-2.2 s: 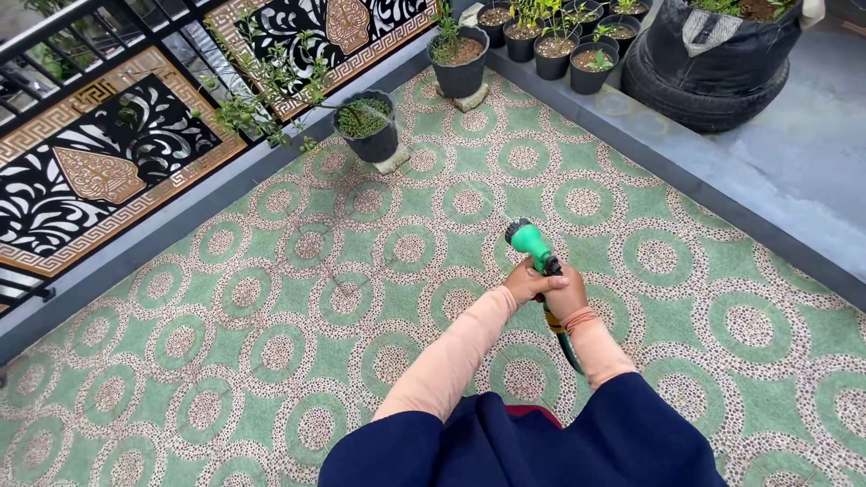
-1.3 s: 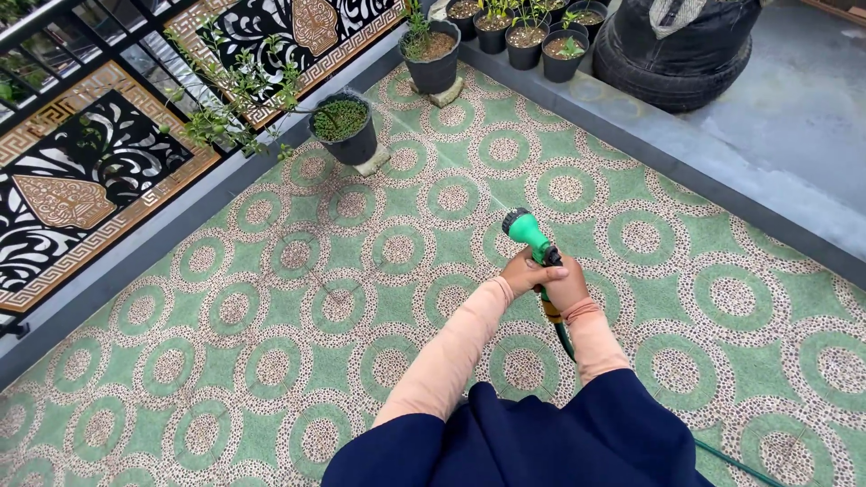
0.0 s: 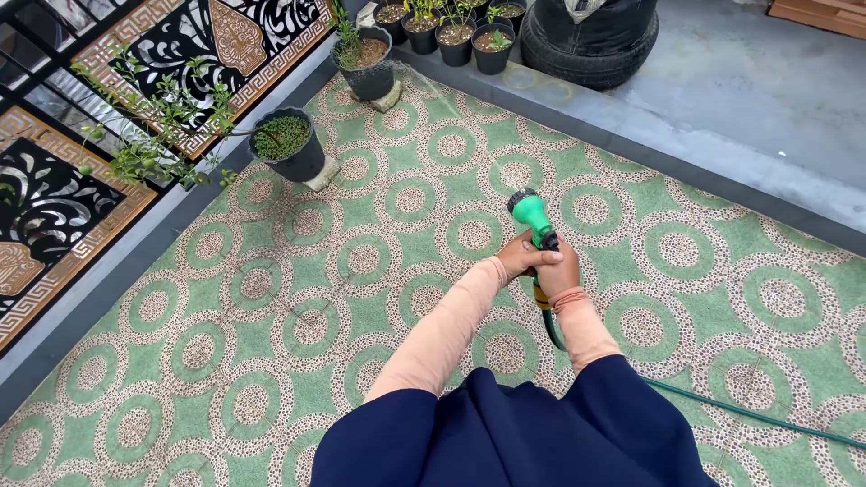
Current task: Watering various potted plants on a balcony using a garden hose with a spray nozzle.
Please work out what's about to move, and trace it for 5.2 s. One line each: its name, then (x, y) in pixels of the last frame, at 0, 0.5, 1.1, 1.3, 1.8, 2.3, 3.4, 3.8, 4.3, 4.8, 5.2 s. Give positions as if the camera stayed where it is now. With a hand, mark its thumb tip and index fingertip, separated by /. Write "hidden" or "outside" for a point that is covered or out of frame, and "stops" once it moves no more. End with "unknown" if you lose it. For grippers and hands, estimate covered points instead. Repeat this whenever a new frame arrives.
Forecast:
green spray nozzle with garden hose: (534, 219) (534, 215) (534, 194) (533, 185) (523, 161) (514, 171) (513, 178) stops
left hand: (559, 258)/(560, 235) (561, 254)/(563, 230) (558, 236)/(561, 209) (557, 223)/(559, 196) (553, 200)/(538, 167) (545, 204)/(527, 172) (541, 213)/(526, 179) (544, 214)/(528, 187) stops
right hand: (526, 246)/(530, 240) (530, 243)/(530, 239) (529, 221)/(531, 213) (530, 214)/(532, 207) (514, 184)/(522, 186) (508, 192)/(513, 195) (506, 200)/(514, 203) stops

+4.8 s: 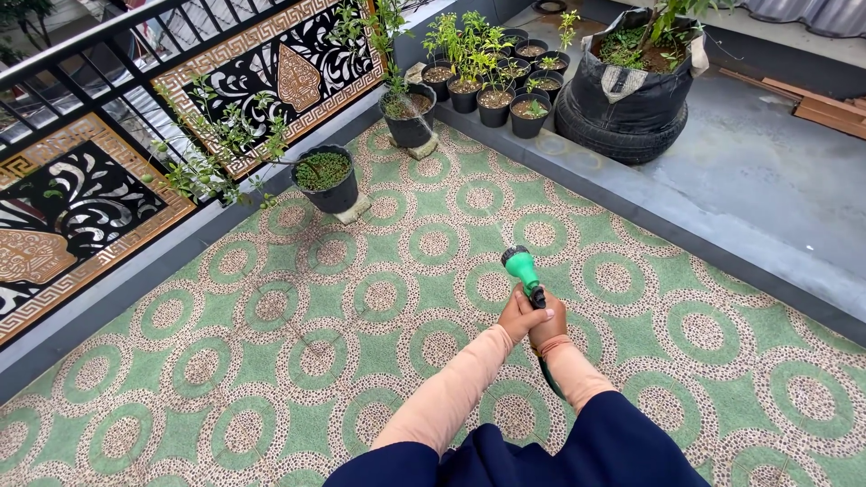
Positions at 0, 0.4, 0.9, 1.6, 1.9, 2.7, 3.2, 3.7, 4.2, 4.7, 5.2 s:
green spray nozzle with garden hose: (524, 272) (522, 272) (520, 272) (535, 261) (537, 251) (520, 228) (519, 224) (528, 207) (549, 198) (543, 197) (552, 200)
left hand: (550, 313)/(539, 283) (549, 313)/(537, 285) (548, 311)/(536, 288) (562, 299)/(544, 274) (565, 289)/(547, 260) (540, 262)/(532, 241) (538, 259)/(532, 241) (550, 238)/(541, 218) (576, 226)/(561, 210) (576, 222)/(559, 206) (580, 227)/(567, 210)
right hand: (516, 293)/(523, 295) (515, 293)/(521, 294) (514, 293)/(521, 296) (528, 281)/(531, 286) (531, 270)/(536, 278) (511, 246)/(515, 251) (510, 242)/(516, 247) (521, 225)/(525, 228) (545, 216)/(548, 221) (541, 214)/(544, 221) (548, 217)/(552, 224)

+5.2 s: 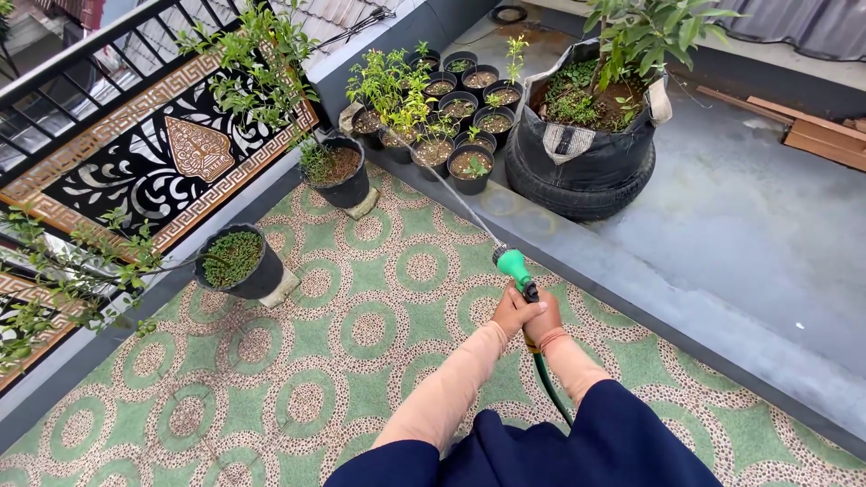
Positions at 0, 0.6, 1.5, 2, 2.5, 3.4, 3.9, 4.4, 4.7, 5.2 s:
green spray nozzle with garden hose: (514, 269) (520, 268) (520, 266) (522, 265) (525, 262) (526, 262) (528, 259) (531, 260) (537, 260) (546, 263)
left hand: (543, 304)/(532, 278) (546, 306)/(536, 277) (547, 303)/(535, 275) (548, 302)/(537, 275) (549, 302)/(540, 278) (550, 302)/(542, 276) (550, 301)/(544, 272) (552, 302)/(546, 274) (556, 304)/(552, 275) (563, 308)/(560, 279)
right hand: (509, 290)/(515, 295) (512, 289)/(519, 289) (514, 287)/(519, 287) (514, 286)/(520, 288) (516, 283)/(523, 284) (517, 280)/(524, 280) (519, 279)/(525, 279) (520, 280)/(527, 278) (526, 281)/(532, 280) (533, 284)/(540, 285)

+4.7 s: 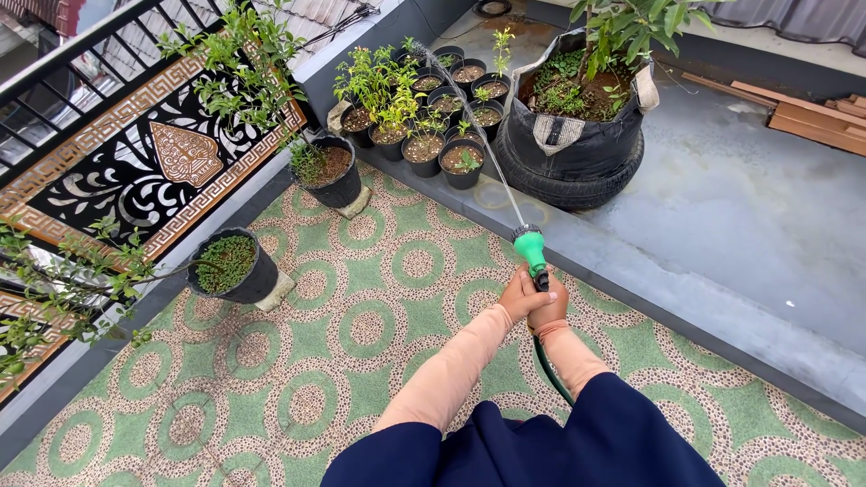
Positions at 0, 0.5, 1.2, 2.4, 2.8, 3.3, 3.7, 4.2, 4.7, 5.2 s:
green spray nozzle with garden hose: (532, 253) (541, 256) (551, 261) (561, 269) (563, 270) (563, 271) (560, 273) stops
left hand: (552, 296)/(547, 267) (560, 299)/(554, 271) (568, 306)/(563, 277) (578, 313)/(571, 288) (578, 313)/(572, 289) (578, 315)/(572, 294) stops
right hand: (522, 274)/(528, 273) (529, 277)/(535, 278) (537, 280)/(543, 287) (547, 289)/(552, 295) (549, 287)/(552, 293) (550, 288)/(554, 299) (548, 291)/(552, 297) (549, 293)/(551, 299) stops

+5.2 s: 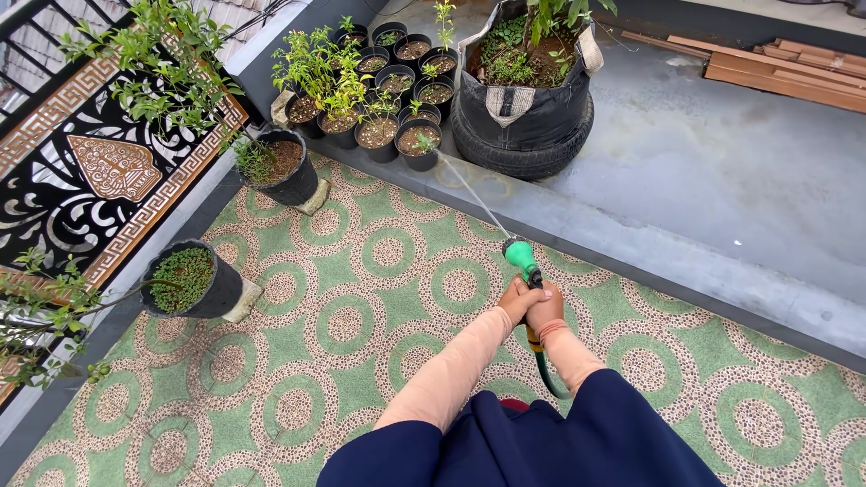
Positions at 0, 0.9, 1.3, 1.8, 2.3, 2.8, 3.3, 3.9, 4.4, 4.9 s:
green spray nozzle with garden hose: (522, 260) (516, 260) (514, 267) (512, 267) (513, 270) (528, 319) (570, 313) (620, 267) (626, 248) (623, 234)
left hand: (548, 292)/(536, 278) (546, 291)/(530, 278) (545, 297)/(528, 284) (540, 299)/(525, 284) (542, 303)/(525, 288) (547, 358)/(538, 335) (591, 356)/(580, 332) (635, 309)/(628, 287) (640, 289)/(632, 271) (634, 269)/(634, 256)
right hand: (516, 280)/(522, 288) (510, 282)/(518, 289) (508, 288)/(517, 300) (506, 288)/(511, 296) (508, 291)/(513, 299) (515, 337)/(522, 340) (558, 332)/(563, 337) (607, 285)/(609, 286) (610, 268)/(613, 268) (610, 252)/(611, 255)

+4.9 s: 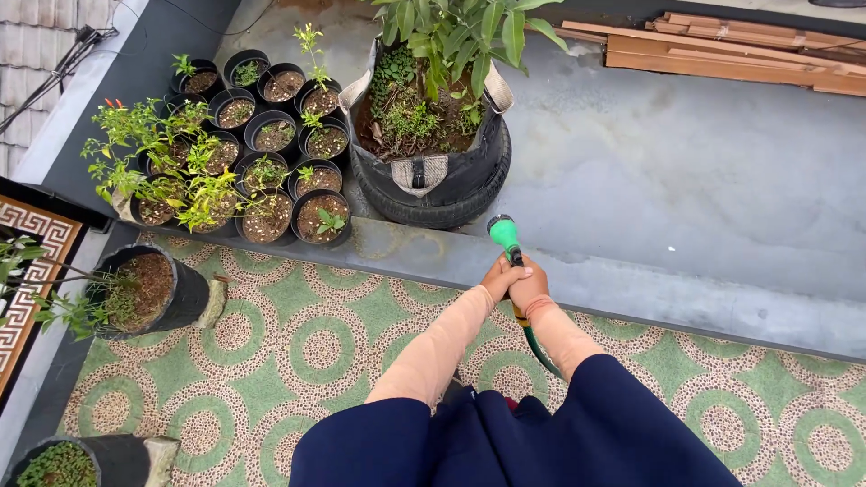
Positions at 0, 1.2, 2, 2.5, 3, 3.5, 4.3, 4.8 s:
green spray nozzle with garden hose: (506, 237) (503, 209) (487, 200) (511, 218) (515, 226) (510, 213) (511, 204) (485, 214)
left hand: (528, 268)/(525, 253) (522, 238)/(518, 225) (512, 219)/(504, 217) (445, 256)/(445, 214) (440, 268)/(437, 225) (444, 261)/(440, 220) (429, 275)/(411, 235) (413, 301)/(389, 264)
right hand: (501, 260)/(504, 261) (499, 227)/(507, 223) (489, 216)/(495, 220) (514, 240)/(523, 237) (516, 248)/(529, 249) (509, 234)/(520, 230) (512, 224)/(520, 222) (490, 232)/(497, 228)

